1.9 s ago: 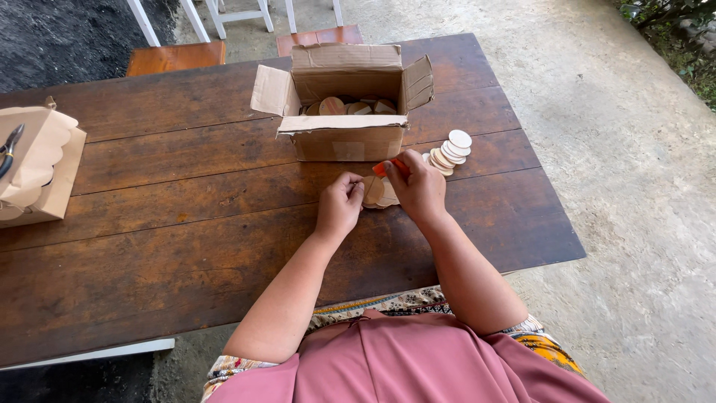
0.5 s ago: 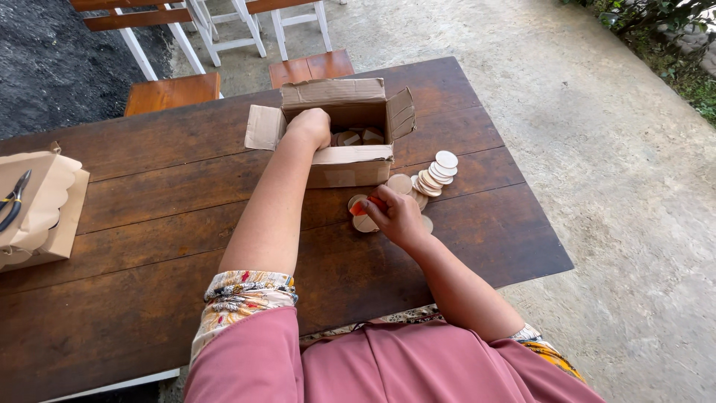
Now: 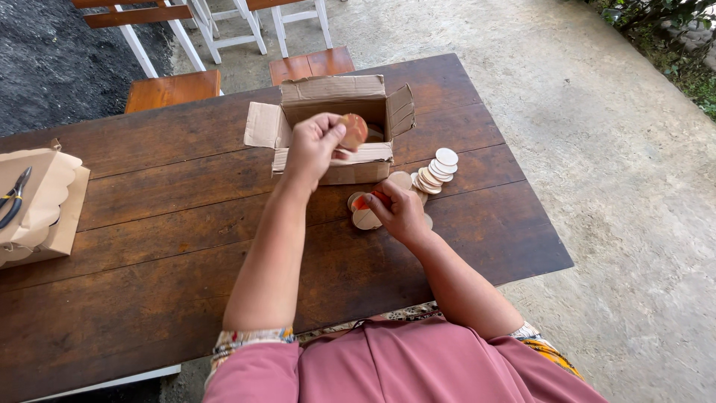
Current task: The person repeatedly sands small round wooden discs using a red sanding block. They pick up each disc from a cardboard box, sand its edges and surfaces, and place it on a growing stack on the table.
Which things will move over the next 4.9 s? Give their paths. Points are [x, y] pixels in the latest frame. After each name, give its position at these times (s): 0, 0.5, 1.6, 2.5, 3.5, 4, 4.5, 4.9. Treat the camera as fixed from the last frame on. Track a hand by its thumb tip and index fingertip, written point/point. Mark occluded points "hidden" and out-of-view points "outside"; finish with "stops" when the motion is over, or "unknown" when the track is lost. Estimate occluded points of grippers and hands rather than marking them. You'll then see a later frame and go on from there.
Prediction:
red sanding tool: [370, 200] [392, 184] [383, 203] [380, 182] [356, 168] [383, 201] [384, 198] [388, 195]
reddish-brown wooden disc: [351, 131] [365, 190] [370, 207] [365, 204] [360, 199] [366, 202] stops
left hand: [340, 127]/[349, 126] [367, 198]/[362, 189] [368, 212]/[365, 192] [360, 210]/[359, 190] [354, 205]/[353, 186] [360, 210]/[360, 189] [362, 211]/[362, 191] [364, 212]/[364, 193]
right hand: [366, 197]/[372, 197] [389, 176]/[391, 181] [381, 199]/[389, 198] [376, 178]/[381, 169] [353, 167]/[352, 150] [379, 201]/[386, 195] [381, 195]/[389, 192] [385, 192]/[393, 189]

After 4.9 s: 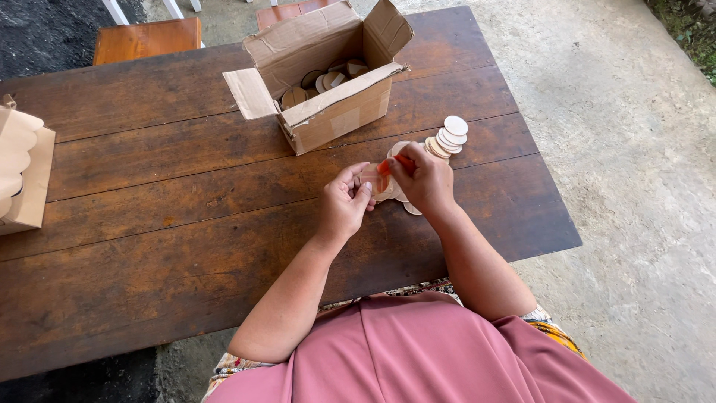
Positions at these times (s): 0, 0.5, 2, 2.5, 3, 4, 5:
red sanding tool: [394, 166] [385, 177] [392, 164] [386, 173] [388, 169] [392, 162] [386, 171]
right hand: [391, 162]/[399, 159] [383, 175]/[391, 171] [389, 162]/[399, 161] [384, 171]/[393, 167] [387, 173]/[395, 170] [387, 169]/[396, 167] [382, 178]/[387, 165]

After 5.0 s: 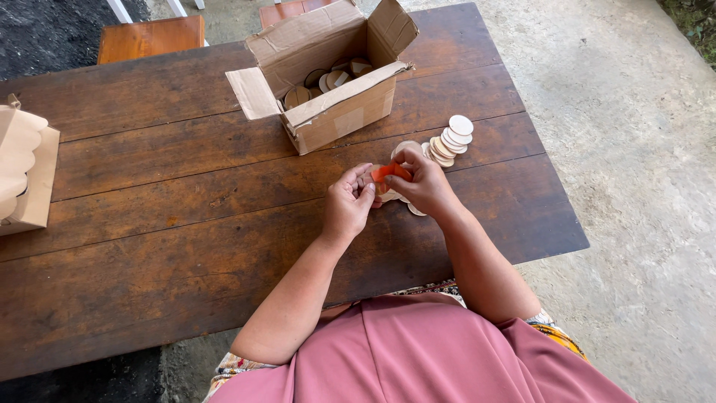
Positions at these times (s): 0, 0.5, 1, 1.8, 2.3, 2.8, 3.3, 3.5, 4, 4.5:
reddish-brown wooden disc: [375, 180] [378, 180] [376, 180] [378, 180] [377, 177] [373, 174] [371, 170] [373, 172] [368, 168] [365, 167]
left hand: [371, 186]/[372, 163] [372, 186]/[372, 164] [372, 183]/[366, 172] [373, 181]/[372, 169] [371, 181]/[370, 167] [367, 179]/[365, 166] [364, 176]/[361, 164] [365, 179]/[362, 165] [361, 176]/[358, 164] [358, 175]/[354, 161]

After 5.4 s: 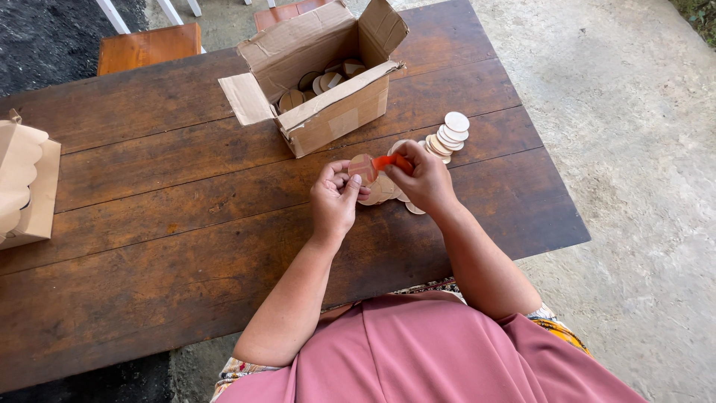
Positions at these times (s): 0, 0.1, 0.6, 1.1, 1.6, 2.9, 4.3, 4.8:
red sanding tool: [392, 161] [392, 158] [389, 162] [385, 168] [382, 171] [378, 173] [384, 171] [380, 178]
right hand: [386, 168]/[392, 159] [388, 165]/[393, 157] [385, 169]/[390, 159] [382, 175]/[387, 163] [380, 179]/[385, 169] [376, 182]/[380, 168] [379, 179]/[384, 167] [378, 187]/[382, 175]

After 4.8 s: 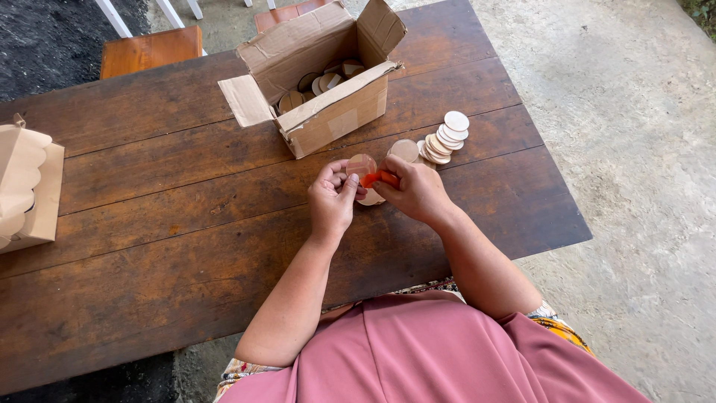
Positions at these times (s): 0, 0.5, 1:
red sanding tool: [379, 178] [396, 157] [394, 162]
reddish-brown wooden disc: [360, 169] [366, 183] [371, 186]
left hand: [353, 176]/[351, 163] [359, 185]/[360, 172] [367, 167]/[364, 159]
right hand: [377, 187]/[381, 175] [393, 165]/[399, 155] [389, 167]/[395, 159]

